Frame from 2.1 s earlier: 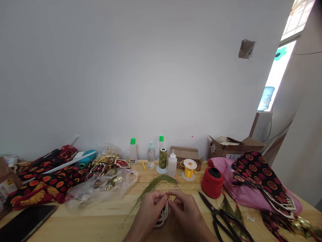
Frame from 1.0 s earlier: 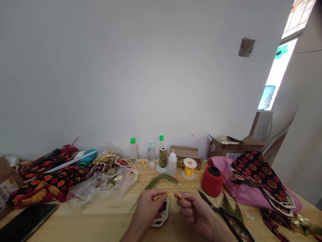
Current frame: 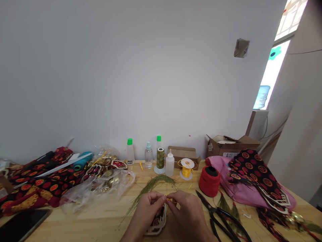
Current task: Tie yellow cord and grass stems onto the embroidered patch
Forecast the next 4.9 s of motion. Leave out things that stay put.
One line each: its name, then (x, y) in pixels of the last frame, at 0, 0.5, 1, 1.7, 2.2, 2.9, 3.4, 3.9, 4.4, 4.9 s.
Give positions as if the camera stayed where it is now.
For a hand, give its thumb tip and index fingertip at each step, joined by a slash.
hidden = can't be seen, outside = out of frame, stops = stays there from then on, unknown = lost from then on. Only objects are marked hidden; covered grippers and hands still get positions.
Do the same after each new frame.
embroidered patch with white frame: (157, 221) (156, 221) (156, 222) (157, 223) (157, 222) (157, 223) (156, 222) (159, 224) (161, 232) (162, 230)
yellow cord: (168, 200) (166, 200) (164, 197) (169, 199) (167, 200) (170, 201) (170, 199) (173, 205) (176, 215) (173, 214)
left hand: (168, 195)/(168, 203) (166, 195)/(165, 198) (167, 198)/(164, 191) (172, 200)/(172, 205) (171, 199)/(171, 204) (169, 197)/(170, 205) (169, 198)/(169, 209) (172, 202)/(170, 215) (176, 208)/(177, 212) (170, 205)/(171, 211)
right hand: (170, 199)/(168, 202) (168, 200)/(168, 202) (167, 201)/(163, 201) (173, 189)/(174, 194) (181, 182)/(181, 188) (179, 184)/(180, 189) (184, 180)/(185, 185) (186, 181)/(188, 181) (183, 181)/(183, 184) (179, 186)/(178, 180)

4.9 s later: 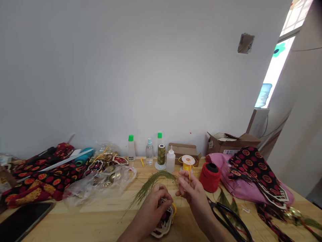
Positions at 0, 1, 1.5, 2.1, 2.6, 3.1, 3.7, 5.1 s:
embroidered patch with white frame: (163, 223) (162, 215) (161, 212) (160, 213) (160, 211) (161, 217) stops
yellow cord: (174, 208) (168, 193) (169, 192) (170, 192) (170, 190) (170, 195) (173, 194) (173, 193)
left hand: (171, 199)/(173, 205) (170, 193)/(169, 194) (168, 188)/(169, 192) (170, 191)/(171, 191) (169, 190)/(170, 189) (174, 195)/(177, 196) (173, 195)/(174, 194) (171, 191)/(172, 195)
right hand: (180, 181)/(179, 175) (170, 193)/(169, 198) (169, 191)/(169, 200) (173, 186)/(171, 193) (174, 186)/(172, 191) (173, 189)/(174, 199) (175, 185)/(178, 195) (181, 182)/(178, 185)

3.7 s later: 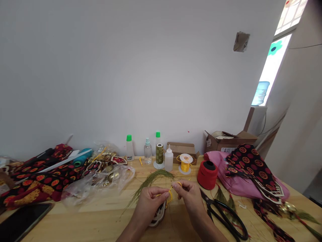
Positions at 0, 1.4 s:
right hand: (173, 183)/(175, 193) (178, 181)/(175, 183)

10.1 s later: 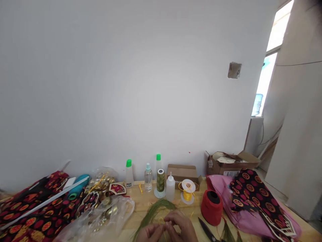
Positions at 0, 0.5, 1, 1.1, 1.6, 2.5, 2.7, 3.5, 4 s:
yellow cord: (165, 225) (165, 227) (166, 229) (167, 230) (164, 232) (171, 228) (172, 231) (166, 231) (169, 231)

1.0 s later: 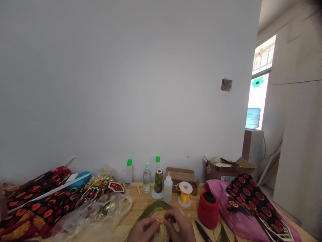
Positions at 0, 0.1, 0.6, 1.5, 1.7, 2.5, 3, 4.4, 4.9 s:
left hand: (163, 220)/(163, 228) (161, 218)/(162, 225) (164, 222)/(167, 222) (165, 221)/(162, 206) (165, 222)/(162, 204) (162, 223)/(161, 213) (165, 225)/(161, 216) (165, 224)/(163, 237) (163, 224)/(163, 235)
right hand: (167, 220)/(165, 221) (169, 220)/(165, 221) (164, 229)/(163, 227) (169, 219)/(174, 218) (170, 221)/(175, 219) (166, 225)/(163, 224) (170, 230)/(166, 233) (165, 225)/(162, 231) (165, 223)/(164, 221)

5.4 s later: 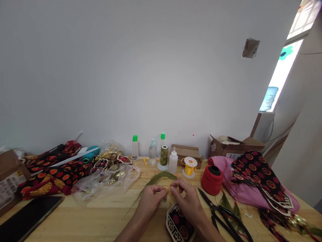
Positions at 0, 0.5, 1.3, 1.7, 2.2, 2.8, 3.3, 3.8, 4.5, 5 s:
left hand: (168, 189)/(166, 200) (170, 189)/(170, 198) (172, 190)/(168, 199) (173, 193)/(172, 198) (171, 187)/(168, 202) (172, 192)/(175, 196) (170, 188)/(173, 198) unknown
right hand: (174, 187)/(171, 190) (171, 187)/(172, 193) (171, 187)/(173, 193) (172, 188)/(173, 194) (171, 186)/(173, 192) (171, 187)/(171, 192) (171, 188)/(168, 190) (170, 190)/(170, 187) (175, 188)/(175, 185) (180, 179)/(184, 178)

